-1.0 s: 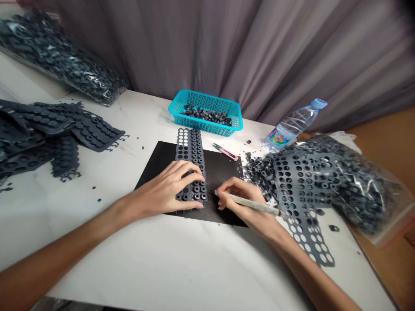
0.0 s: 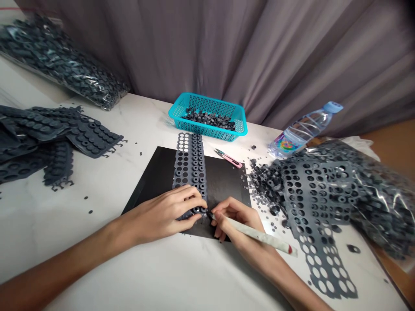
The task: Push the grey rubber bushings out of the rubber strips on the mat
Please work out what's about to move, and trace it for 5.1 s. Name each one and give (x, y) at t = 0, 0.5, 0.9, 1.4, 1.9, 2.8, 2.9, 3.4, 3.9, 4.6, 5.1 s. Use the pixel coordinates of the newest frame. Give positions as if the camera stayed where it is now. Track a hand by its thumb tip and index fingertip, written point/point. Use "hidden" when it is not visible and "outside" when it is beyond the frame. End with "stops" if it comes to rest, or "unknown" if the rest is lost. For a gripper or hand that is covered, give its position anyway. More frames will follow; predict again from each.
white pen-shaped tool: (255, 234) (252, 233) (251, 232) (250, 239) (255, 230) (252, 226) (253, 227) (250, 227) (250, 228) (253, 230) (255, 230)
grey rubber bushing: hidden hidden (204, 210) (201, 200) (198, 188) (200, 191) (201, 191) (202, 188) (200, 187) (200, 177) hidden
left hand: (198, 215)/(207, 211) (198, 215)/(207, 212) (198, 215)/(208, 212) (199, 213)/(205, 216) (195, 178)/(199, 181) (179, 165)/(212, 179) (177, 164)/(212, 179) (173, 162)/(212, 177) (170, 159)/(209, 173) (191, 158)/(213, 166) (229, 123)/(234, 122)
right hand: (216, 213)/(215, 218) (216, 214)/(216, 218) (214, 216)/(215, 218) (215, 217)/(217, 223) (218, 207)/(218, 215) (216, 206)/(217, 217) (216, 206)/(218, 217) (215, 206)/(217, 217) (215, 205)/(217, 217) (219, 203)/(219, 217) (221, 204)/(221, 214)

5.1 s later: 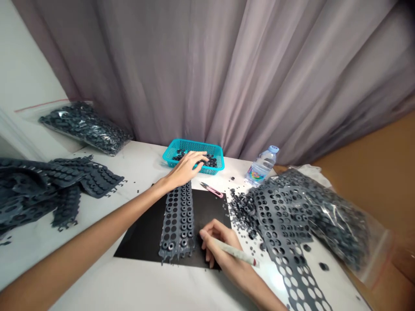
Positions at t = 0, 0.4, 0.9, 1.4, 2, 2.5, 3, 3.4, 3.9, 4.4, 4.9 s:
white pen-shaped tool: (230, 251) (225, 258) (224, 260) (224, 261) (221, 271) (224, 253) (222, 258) (223, 259) (224, 260) (223, 255) (222, 254)
left hand: (205, 164)/(210, 163) (182, 248)/(187, 242) (182, 249)/(188, 243) (181, 249)/(186, 243) (182, 244)/(185, 245) (181, 250)/(187, 243) (180, 251)/(186, 246) (181, 251)/(189, 242) (184, 247)/(189, 245) (181, 251)/(188, 246) (182, 252)/(187, 246)
right hand: (202, 230)/(204, 241) (196, 243)/(197, 247) (195, 246)/(196, 252) (195, 250)/(196, 253) (195, 253)/(197, 261) (196, 244)/(199, 246) (194, 250)/(195, 254) (195, 252)/(196, 254) (195, 249)/(195, 253) stops

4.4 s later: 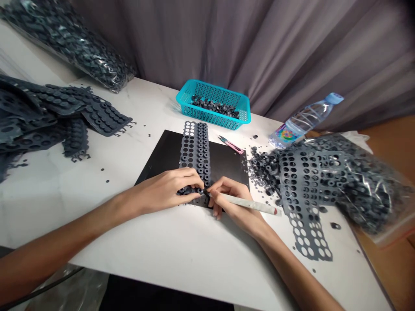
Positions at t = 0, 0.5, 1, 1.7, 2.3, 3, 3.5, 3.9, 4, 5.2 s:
white pen-shaped tool: (244, 203) (243, 203) (242, 207) (248, 203) (246, 211) (246, 209) (243, 213) (270, 200) (267, 200) (256, 203)
grey rubber bushing: hidden hidden hidden hidden (202, 187) (203, 187) (203, 181) (203, 175) (203, 175) hidden
left hand: (199, 194)/(205, 191) (199, 195)/(205, 191) (199, 194)/(200, 193) (202, 205)/(208, 187) (200, 191)/(207, 186) (201, 192)/(207, 187) (201, 170)/(202, 173) (202, 169)/(207, 173) (202, 171)/(209, 176) (228, 90)/(232, 91)
right hand: (211, 194)/(212, 197) (211, 194)/(211, 196) (211, 196)/(214, 201) (216, 192)/(217, 198) (210, 191)/(211, 194) (211, 191)/(211, 194) (210, 192)/(212, 199) (236, 173)/(235, 177) (235, 173)/(234, 178) (230, 179)/(229, 187)

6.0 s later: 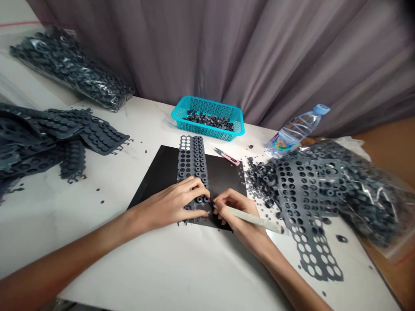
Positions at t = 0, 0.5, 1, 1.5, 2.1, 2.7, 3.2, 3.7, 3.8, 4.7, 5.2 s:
white pen-shaped tool: (251, 219) (248, 218) (248, 217) (246, 223) (261, 215) (259, 216) (258, 216) (258, 217) (256, 216) (246, 223) (242, 225)
left hand: (207, 213)/(210, 201) (207, 214)/(209, 202) (208, 215)/(211, 202) (202, 183)/(204, 185) (209, 187)/(212, 194) (210, 190)/(210, 192) (213, 195)/(221, 195) (212, 191)/(217, 188) (215, 192)/(219, 189) (198, 209)/(202, 204) (198, 210)/(201, 205)
right hand: (218, 204)/(218, 207) (218, 204)/(217, 208) (218, 205)/(217, 208) (216, 206)/(218, 213) (229, 190)/(229, 195) (228, 192)/(228, 198) (227, 192)/(228, 199) (228, 192)/(227, 199) (228, 191)/(226, 198) (214, 204)/(213, 210) (212, 208)/(212, 212)

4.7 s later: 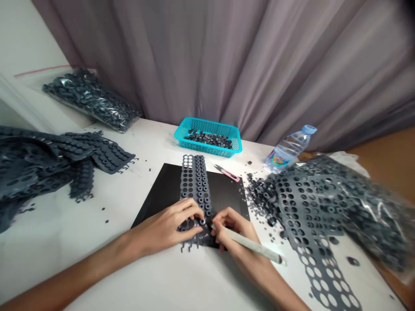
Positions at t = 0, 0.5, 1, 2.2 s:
white pen-shaped tool: (248, 244) (244, 246) (244, 250) (258, 242)
left hand: (200, 229)/(203, 224) (200, 230)/(203, 224) (201, 229)/(204, 223) (200, 213)/(206, 216)
right hand: (215, 224)/(215, 229) (214, 228)/(214, 232) (212, 228)/(214, 234) (225, 214)/(226, 218)

